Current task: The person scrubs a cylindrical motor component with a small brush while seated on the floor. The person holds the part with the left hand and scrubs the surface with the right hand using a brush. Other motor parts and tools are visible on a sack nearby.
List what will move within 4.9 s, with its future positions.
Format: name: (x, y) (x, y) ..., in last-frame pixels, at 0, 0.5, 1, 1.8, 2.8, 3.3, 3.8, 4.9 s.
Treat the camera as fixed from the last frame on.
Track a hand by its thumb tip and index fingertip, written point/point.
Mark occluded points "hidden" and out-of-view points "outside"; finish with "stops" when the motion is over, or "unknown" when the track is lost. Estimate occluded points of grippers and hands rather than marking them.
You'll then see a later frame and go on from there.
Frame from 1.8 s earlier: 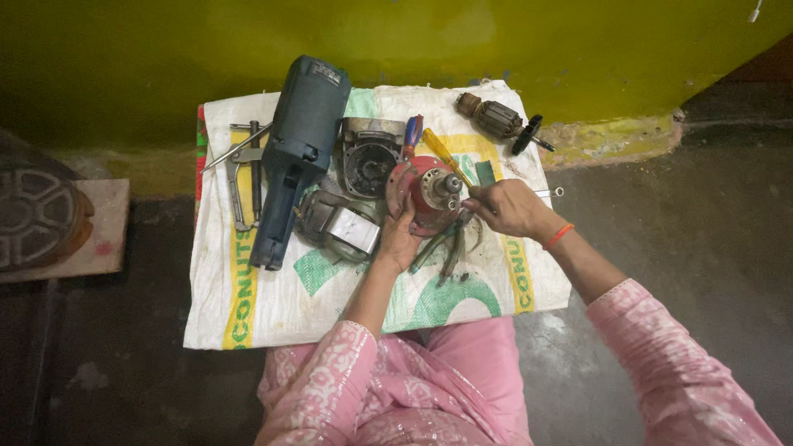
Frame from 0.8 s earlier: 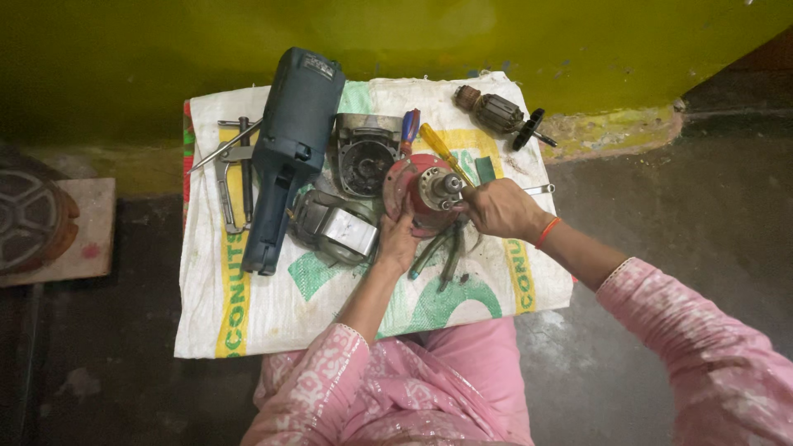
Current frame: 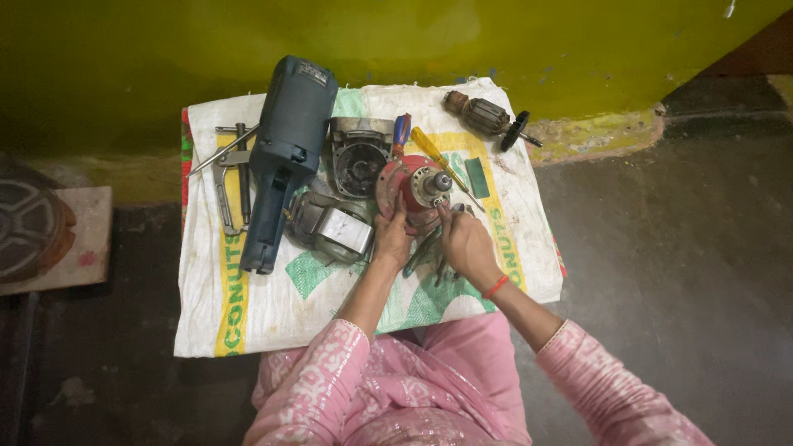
red round motor housing with metal shaft: (418, 192) (418, 195) (417, 194) (417, 200) (420, 207) (424, 205) (423, 205) (422, 212)
silver combination wrench: (464, 234) (445, 260) (417, 266) (467, 269) (501, 217) stops
left hand: (400, 196)/(409, 187) (399, 197)/(404, 187) (399, 197)/(405, 190) (412, 209)/(411, 187) (369, 269)/(372, 223) (440, 251)/(394, 173) (447, 223)/(424, 178) (450, 227)/(427, 185)
right hand: (441, 210)/(447, 228) (434, 214)/(430, 239) (429, 213)/(420, 233) (476, 210)/(465, 226) (477, 180)/(475, 177) (482, 171)/(479, 186) (488, 177)/(490, 166) (467, 189)/(467, 181)

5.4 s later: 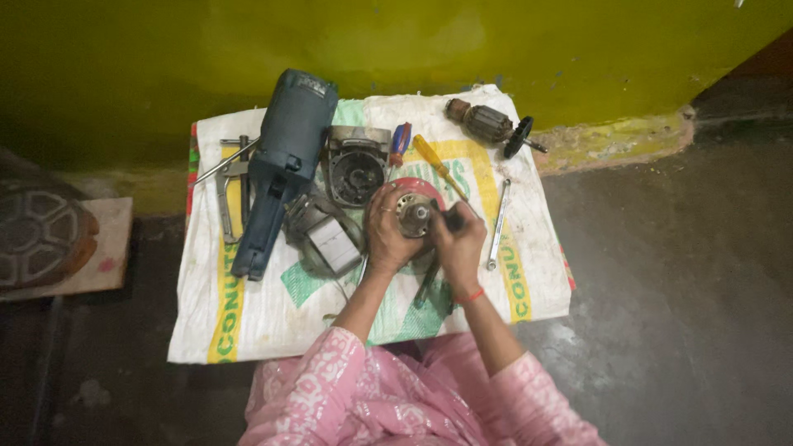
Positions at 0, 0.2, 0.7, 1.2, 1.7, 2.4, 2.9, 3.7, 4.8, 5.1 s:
small dark green abrasive pad: (451, 219) (440, 197) (448, 209) (460, 227) (463, 204) (454, 212) (457, 216) (450, 202) (458, 210) (457, 211)
right hand: (431, 205)/(437, 218) (421, 197)/(431, 207) (428, 196)/(436, 209) (448, 215)/(452, 222) (449, 206)/(451, 196) (437, 207)/(445, 215) stops

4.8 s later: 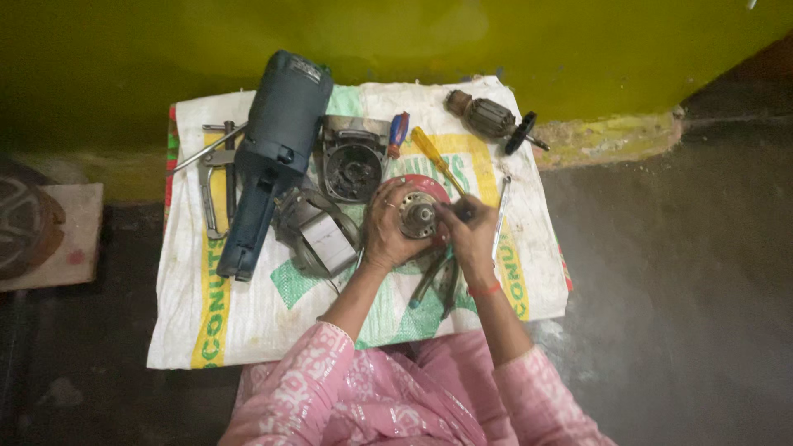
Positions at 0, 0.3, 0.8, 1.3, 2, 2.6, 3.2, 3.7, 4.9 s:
small dark green abrasive pad: (461, 211) (461, 212) (455, 200) (456, 198) (452, 193) (461, 208) (478, 226) (455, 234) (444, 228)
left hand: (442, 235)/(413, 187) (442, 233)/(415, 187) (442, 233)/(415, 187) (443, 235)/(415, 186) (441, 234)/(418, 189) (439, 234)/(414, 189) (398, 245)/(437, 182) (442, 229)/(418, 185) (435, 228)/(417, 190)
right hand: (438, 206)/(445, 218) (439, 204)/(448, 218) (432, 198)/(442, 201) (433, 199)/(443, 203) (432, 200)/(439, 200) (442, 211)/(450, 216) (477, 225)/(473, 218) (442, 230)/(447, 216) (442, 236)/(435, 222)

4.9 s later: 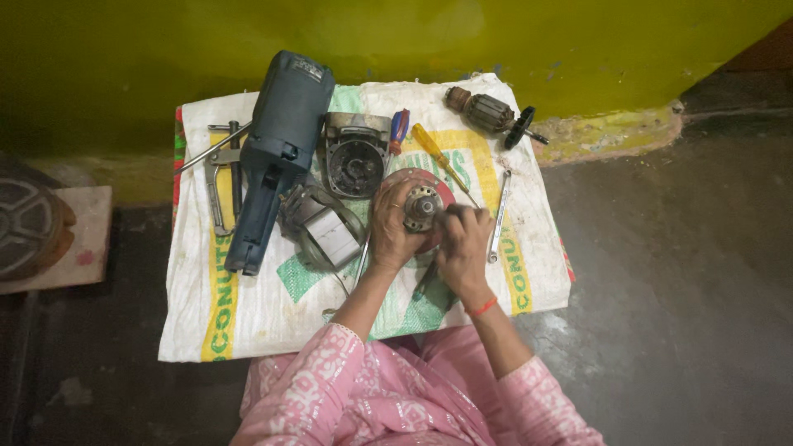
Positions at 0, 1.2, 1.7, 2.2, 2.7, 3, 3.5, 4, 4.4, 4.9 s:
small dark green abrasive pad: (445, 221) (444, 220) (446, 214) (448, 218) (449, 226) (450, 209) (451, 220) (459, 210) (452, 200) (450, 202)
right hand: (443, 229)/(436, 214) (444, 239)/(437, 220) (441, 225)/(440, 208) (443, 228)/(442, 208) (445, 237)/(440, 216) (448, 224)/(441, 206) (438, 228)/(437, 212) (450, 209)/(448, 203) (442, 206)/(445, 201) (442, 204)/(446, 203)

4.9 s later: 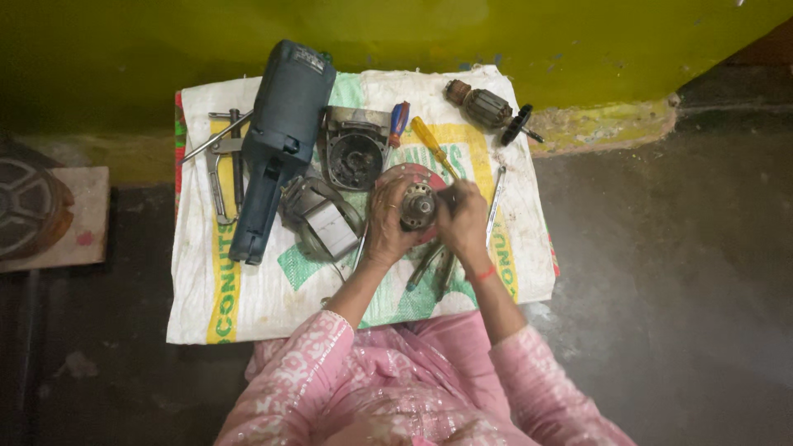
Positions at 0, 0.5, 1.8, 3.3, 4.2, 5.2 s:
small dark green abrasive pad: (446, 198) (450, 205) (453, 205) (450, 214) (449, 213) (475, 205)
right hand: (439, 199)/(443, 199) (441, 199)/(447, 199) (441, 205)/(446, 205) (441, 206)/(449, 206) (440, 207)/(446, 210) (460, 205)/(458, 203)

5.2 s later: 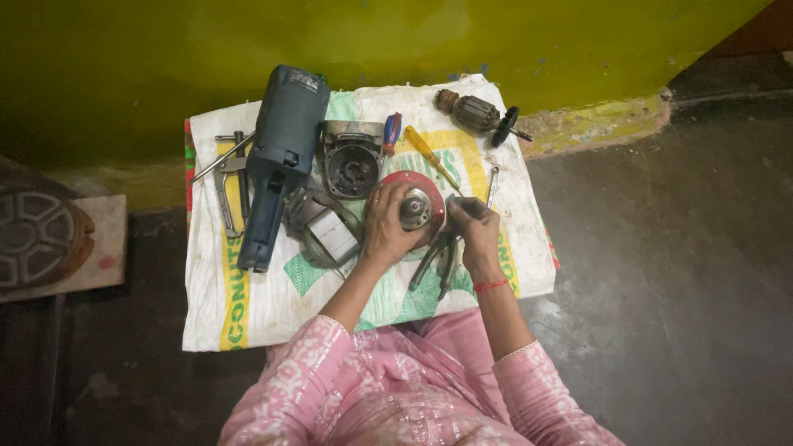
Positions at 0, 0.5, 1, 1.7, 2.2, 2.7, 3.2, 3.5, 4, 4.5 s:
small dark green abrasive pad: (467, 208) (441, 202) (442, 206) (436, 208) (459, 209) (462, 210) (459, 212) (444, 220) (434, 217) (430, 200)
left hand: (427, 226)/(411, 185) (425, 225)/(407, 184) (426, 226)/(401, 188) (421, 226)/(401, 188) (431, 225)/(397, 192) (406, 239)/(413, 180) (438, 228)/(402, 180) (431, 223)/(413, 181) (420, 215)/(396, 185) (418, 215)/(398, 184)
right hand: (453, 209)/(451, 207) (429, 199)/(440, 207) (430, 201)/(441, 212) (426, 203)/(437, 213) (446, 207)/(445, 210) (450, 208)/(456, 201) (448, 213)/(448, 204) (439, 222)/(441, 208) (423, 237)/(427, 199) (420, 236)/(421, 193)

